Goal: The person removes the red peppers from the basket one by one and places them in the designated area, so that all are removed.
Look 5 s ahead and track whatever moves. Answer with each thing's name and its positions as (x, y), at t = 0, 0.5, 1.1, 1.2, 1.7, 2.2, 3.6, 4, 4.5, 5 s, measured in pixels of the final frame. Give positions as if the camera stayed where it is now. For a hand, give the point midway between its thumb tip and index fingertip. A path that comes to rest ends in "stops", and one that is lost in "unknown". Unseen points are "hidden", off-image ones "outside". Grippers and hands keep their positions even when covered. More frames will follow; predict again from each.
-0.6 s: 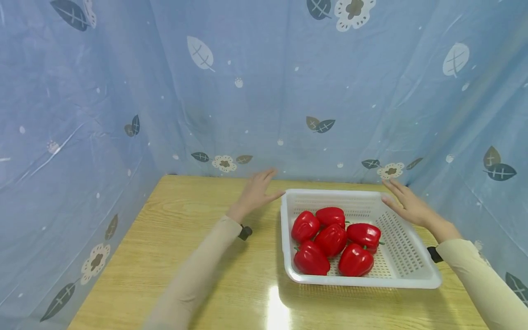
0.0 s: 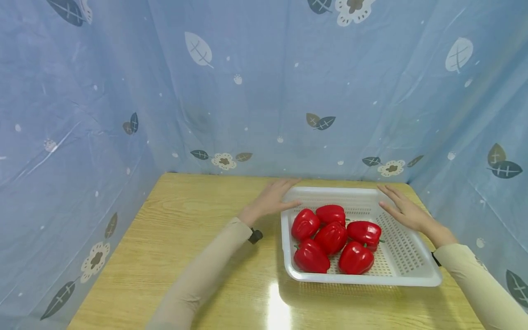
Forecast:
red bell pepper: (305, 224) (305, 224) (305, 224) (305, 224) (305, 224) (306, 223) (309, 216) (310, 212) (300, 203) (285, 195)
left hand: (303, 192) (314, 202) (317, 211) (316, 212) (316, 220) (313, 222) (311, 216) (312, 211) (300, 200) (285, 192)

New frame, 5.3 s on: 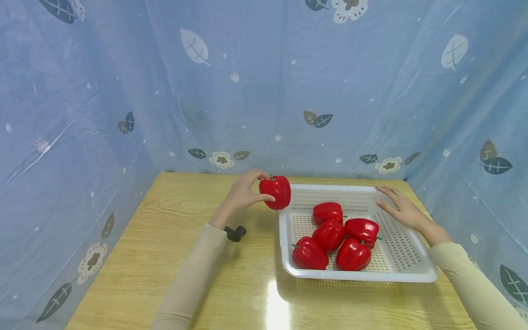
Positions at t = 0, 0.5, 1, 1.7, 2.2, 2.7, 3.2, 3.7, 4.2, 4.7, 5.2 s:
red bell pepper: (276, 192) (260, 196) (246, 202) (227, 206) (214, 206) (203, 205) (193, 205) stops
left hand: (273, 190) (257, 192) (243, 198) (224, 201) (211, 201) (199, 199) (190, 198) (188, 198) (188, 196) (190, 193) (196, 189)

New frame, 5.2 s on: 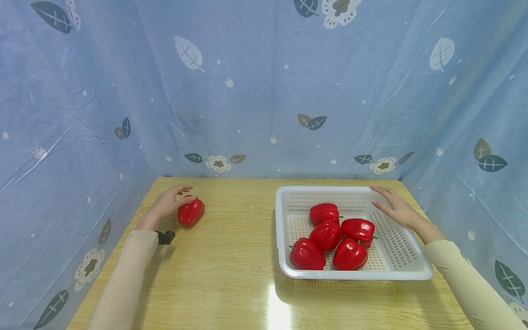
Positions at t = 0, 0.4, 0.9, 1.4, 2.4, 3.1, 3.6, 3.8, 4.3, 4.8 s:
left hand: (193, 193) (198, 190) (208, 187) (221, 188) (251, 193) (273, 199) (287, 206) (293, 210) (305, 223) (313, 239)

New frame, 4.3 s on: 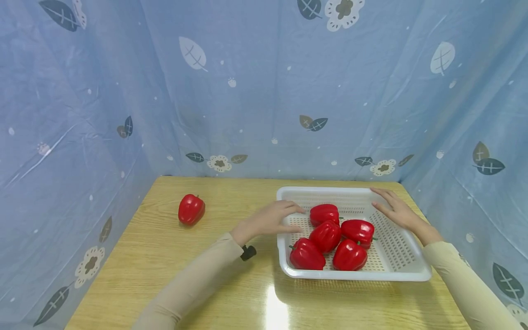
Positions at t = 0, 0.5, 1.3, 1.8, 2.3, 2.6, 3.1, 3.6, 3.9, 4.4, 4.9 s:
red bell pepper: (308, 255) (308, 255) (308, 255) (308, 254) (308, 251) (309, 248) (312, 243) (311, 236) (308, 231) (293, 221) (278, 216)
left hand: (306, 224) (313, 240) (310, 251) (307, 253) (308, 249) (308, 245) (309, 241) (307, 234) (304, 230) (288, 220) (273, 217)

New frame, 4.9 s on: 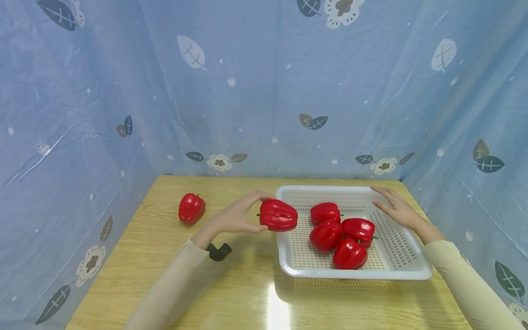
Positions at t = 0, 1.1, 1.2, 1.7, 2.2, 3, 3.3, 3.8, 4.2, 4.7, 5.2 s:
red bell pepper: (278, 215) (244, 220) (241, 221) (225, 224) (207, 229) (190, 233) (186, 235) stops
left hand: (273, 216) (238, 221) (235, 222) (218, 224) (201, 230) (182, 234) (179, 235) (176, 236) (177, 235) (176, 229) (185, 217)

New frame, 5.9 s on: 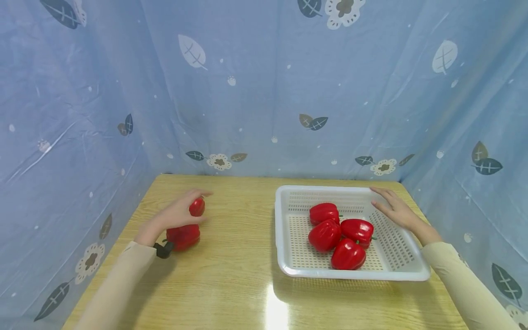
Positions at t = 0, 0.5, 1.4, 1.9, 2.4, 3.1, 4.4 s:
left hand: (210, 206) (233, 204) (259, 204) (276, 204) (297, 209) (320, 221) (342, 233)

